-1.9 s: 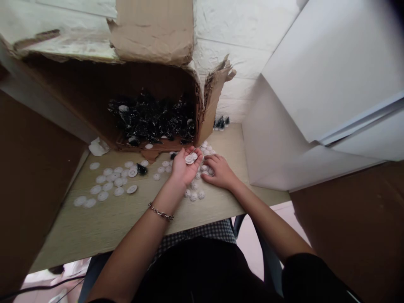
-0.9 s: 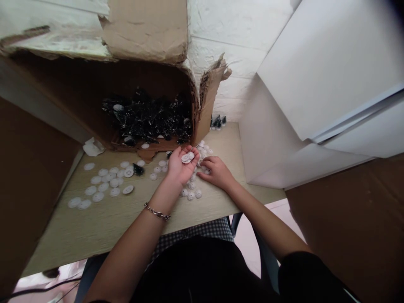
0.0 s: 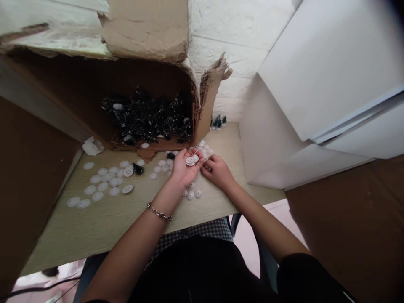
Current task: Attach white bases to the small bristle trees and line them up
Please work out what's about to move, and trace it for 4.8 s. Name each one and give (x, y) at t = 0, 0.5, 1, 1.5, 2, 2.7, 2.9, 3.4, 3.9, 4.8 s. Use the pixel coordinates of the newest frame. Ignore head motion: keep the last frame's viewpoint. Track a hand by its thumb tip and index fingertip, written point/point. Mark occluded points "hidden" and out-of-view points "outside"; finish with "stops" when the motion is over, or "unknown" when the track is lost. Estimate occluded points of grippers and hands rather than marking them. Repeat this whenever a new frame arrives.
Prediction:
handful of white round bases: (192, 160) (193, 161) (194, 161) (194, 161) (185, 155) (173, 145) (171, 138) (166, 140) (163, 140) (157, 141)
few white round bases: hidden hidden hidden hidden (208, 166) (202, 154) (204, 149) (169, 116) hidden hidden
right hand: (203, 168)/(203, 169) (203, 167)/(204, 162) (203, 167)/(205, 165) (204, 167)/(206, 166) (203, 167)/(206, 167) (199, 154)/(204, 156) (200, 150)/(205, 154) (160, 115)/(168, 125) (153, 134)/(155, 136) (204, 164)/(209, 148)

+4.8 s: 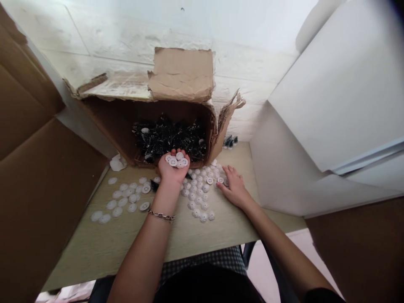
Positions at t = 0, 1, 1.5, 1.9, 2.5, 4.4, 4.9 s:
handful of white round bases: (177, 161) (175, 159) (179, 159) (189, 164) (189, 167) hidden (177, 163)
left hand: (172, 153)/(173, 151) (169, 153)/(171, 150) (174, 153)/(176, 150) (183, 156)/(184, 153) (186, 157)/(186, 155) unknown
right hand: (218, 184)/(223, 168) (201, 157)/(198, 156) (193, 150)/(191, 154) (193, 152)/(189, 152) (191, 155)/(190, 156) (177, 163)/(177, 163) (184, 167)/(180, 162)

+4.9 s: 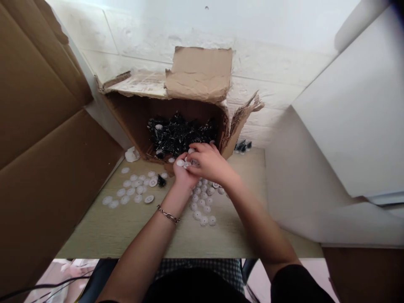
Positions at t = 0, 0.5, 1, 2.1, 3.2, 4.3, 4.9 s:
handful of white round bases: (184, 162) (182, 160) hidden (182, 159) (180, 159) (179, 159) (176, 158)
left hand: (187, 153)/(190, 152) (185, 152)/(188, 152) (183, 152)/(187, 147) (177, 151)/(182, 142) (175, 150)/(179, 142) (173, 150)/(177, 142) (171, 150)/(174, 141)
right hand: (190, 166)/(187, 161) (189, 162)/(188, 163) (184, 164)/(179, 162) (206, 144)/(199, 139) (195, 155)/(198, 150) (198, 156)/(194, 144) (188, 167)/(182, 155)

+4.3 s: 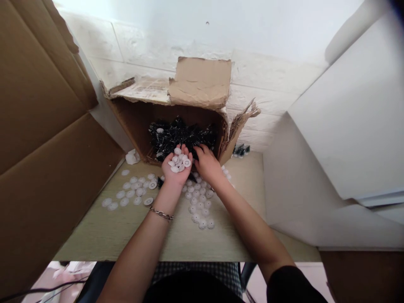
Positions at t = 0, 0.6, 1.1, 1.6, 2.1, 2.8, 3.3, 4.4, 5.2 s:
small green bristle tree: hidden hidden hidden hidden (193, 171) (239, 156) (235, 172) hidden (248, 151)
right hand: (198, 159)/(194, 147) (188, 170)/(183, 159) (189, 172)/(182, 163) (195, 170)/(186, 167) (198, 173)/(191, 173) (247, 157)/(243, 156) (243, 165)/(239, 165) (237, 175)/(240, 176) (250, 157)/(251, 152)

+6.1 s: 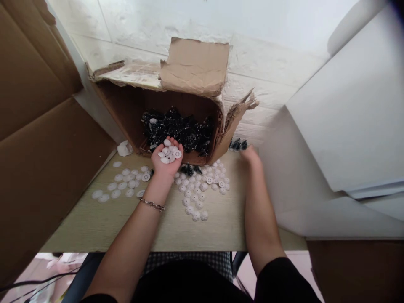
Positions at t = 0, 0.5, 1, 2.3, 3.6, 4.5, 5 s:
handful of white round bases: (170, 152) (169, 152) (171, 153) (180, 142) (182, 151) stops
small green bristle tree: (187, 170) (187, 170) (184, 167) (165, 123) (181, 140) (182, 142) (183, 144)
left hand: (164, 144)/(167, 138) (163, 144)/(166, 137) (165, 144)/(168, 137) (177, 131)/(178, 125) (183, 139)/(184, 134) stops
right hand: (241, 152)/(247, 146) (188, 171)/(189, 167) (191, 167)/(187, 163) (187, 133)/(187, 116) (191, 144)/(183, 131) stops

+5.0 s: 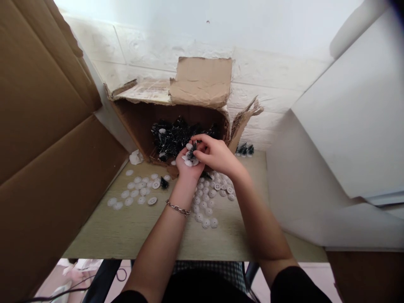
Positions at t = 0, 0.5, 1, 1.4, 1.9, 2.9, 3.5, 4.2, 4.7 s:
small green bristle tree: (193, 152) (192, 155) (193, 159) (194, 156) (285, 115) (256, 149) stops
left hand: (190, 147)/(192, 143) (190, 147)/(191, 145) (191, 147)/(192, 146) (187, 148)/(188, 145) (188, 148)/(188, 143) (189, 149)/(189, 144) (187, 149)/(187, 143) (182, 147)/(182, 142) (182, 148)/(181, 143)
right hand: (199, 153)/(191, 141) (196, 146)/(189, 147) (195, 156)/(189, 146) (197, 162)/(191, 145) (306, 116)/(292, 107) (266, 145)/(261, 147) (257, 124)/(262, 119) (211, 170)/(206, 171) (201, 173)/(198, 171)

